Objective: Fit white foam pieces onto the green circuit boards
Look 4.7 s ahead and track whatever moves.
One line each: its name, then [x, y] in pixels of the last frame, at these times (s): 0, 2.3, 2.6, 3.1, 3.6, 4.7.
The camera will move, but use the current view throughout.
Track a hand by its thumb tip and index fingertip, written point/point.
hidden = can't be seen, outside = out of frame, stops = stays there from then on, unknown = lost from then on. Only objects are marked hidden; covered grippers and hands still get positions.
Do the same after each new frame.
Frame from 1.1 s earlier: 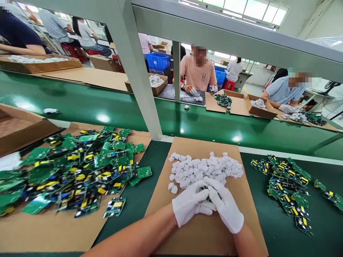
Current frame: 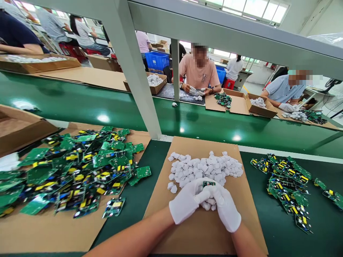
green circuit board: [208, 185] hidden [168, 131] stops
green circuit board: [144, 172] [144, 172] [144, 172] [143, 172] [200, 185] [208, 193]
left hand: [216, 191]/[220, 190] [193, 132]/[194, 127] [154, 156]/[160, 157] [152, 177]/[151, 167] [199, 173]/[208, 182] [206, 187]/[216, 189]
right hand: [212, 185]/[201, 183] [208, 190]/[207, 179] [203, 196]/[201, 183] [204, 196]/[198, 186] [227, 185]/[224, 179] [220, 194]/[223, 193]

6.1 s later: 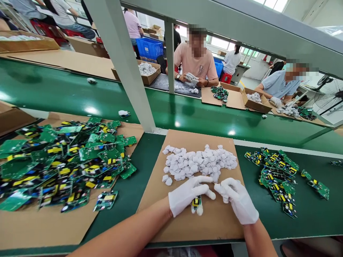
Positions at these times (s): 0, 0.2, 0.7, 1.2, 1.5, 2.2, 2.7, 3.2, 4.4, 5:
green circuit board: [197, 202] [198, 204] [198, 202] [199, 201] [200, 201] [198, 200] [198, 200] [198, 201] [198, 175] [193, 173]
white foam piece: hidden hidden hidden hidden hidden hidden hidden [233, 177] [218, 170] [215, 169]
left hand: [212, 187]/[213, 184] [214, 191]/[213, 190] [213, 188]/[212, 184] [210, 189]/[214, 183] [209, 190]/[212, 182] [210, 187]/[213, 184] [210, 186]/[211, 183] [211, 186]/[211, 183] [197, 169]/[202, 162] [192, 166]/[197, 165]
right hand: [223, 184]/[223, 190] [211, 195]/[212, 189] [222, 189]/[219, 184] [214, 176]/[221, 166] [218, 176]/[222, 169] [216, 179]/[221, 179] [219, 177]/[221, 169] [230, 169]/[231, 167] [215, 163]/[215, 166] [213, 169]/[213, 165]

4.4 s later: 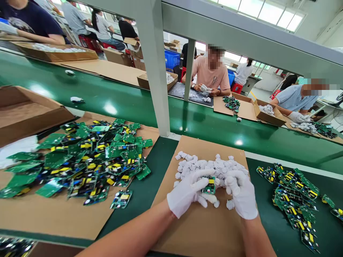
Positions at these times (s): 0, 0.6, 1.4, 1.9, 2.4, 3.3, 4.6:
left hand: [211, 179]/[215, 173] [206, 176]/[210, 176] [210, 179]/[214, 176] [213, 181]/[215, 179] [214, 186]/[216, 172] [217, 187]/[216, 178] [209, 177]/[218, 182]
right hand: [228, 176]/[227, 179] [226, 182]/[225, 177] [228, 183]/[227, 181] [229, 184]/[225, 175] unknown

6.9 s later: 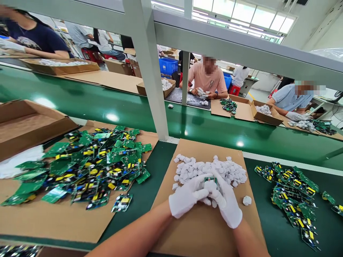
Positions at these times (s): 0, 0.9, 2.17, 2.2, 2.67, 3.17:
green circuit board: [211, 185] hidden [172, 130] [172, 130] hidden hidden
green circuit board: hidden hidden hidden hidden [192, 165] [207, 183]
green circuit board: hidden hidden [151, 139] [149, 138] [160, 148] [160, 148]
white foam piece: [210, 186] hidden [172, 129] [172, 129] hidden hidden
left hand: [214, 193]/[219, 180] [196, 129]/[194, 126] [157, 145]/[157, 138] [157, 144]/[156, 137] [189, 161]/[197, 161] [204, 183]/[212, 179]
right hand: [211, 184]/[211, 169] [214, 189]/[214, 172] [221, 183]/[216, 176] [221, 182]/[217, 175] [230, 181]/[224, 173] [231, 206]/[232, 195]

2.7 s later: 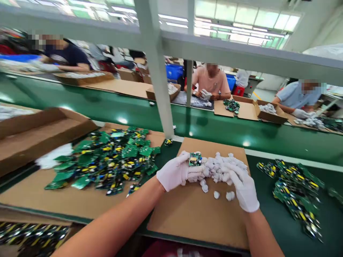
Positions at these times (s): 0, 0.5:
green circuit board: [195, 158] [209, 175]
left hand: [193, 154]/[200, 155] [206, 175]/[214, 172]
right hand: [231, 174]/[226, 168] [233, 199]/[234, 190]

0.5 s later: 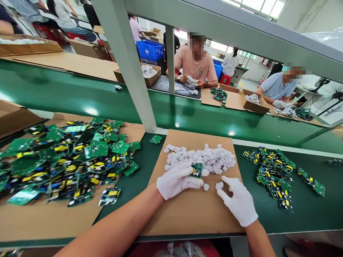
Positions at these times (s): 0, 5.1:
green circuit board: [197, 169] [188, 160]
left hand: [193, 169]/[201, 165] [189, 159]/[195, 152]
right hand: [220, 187]/[221, 178] [207, 164]/[201, 160]

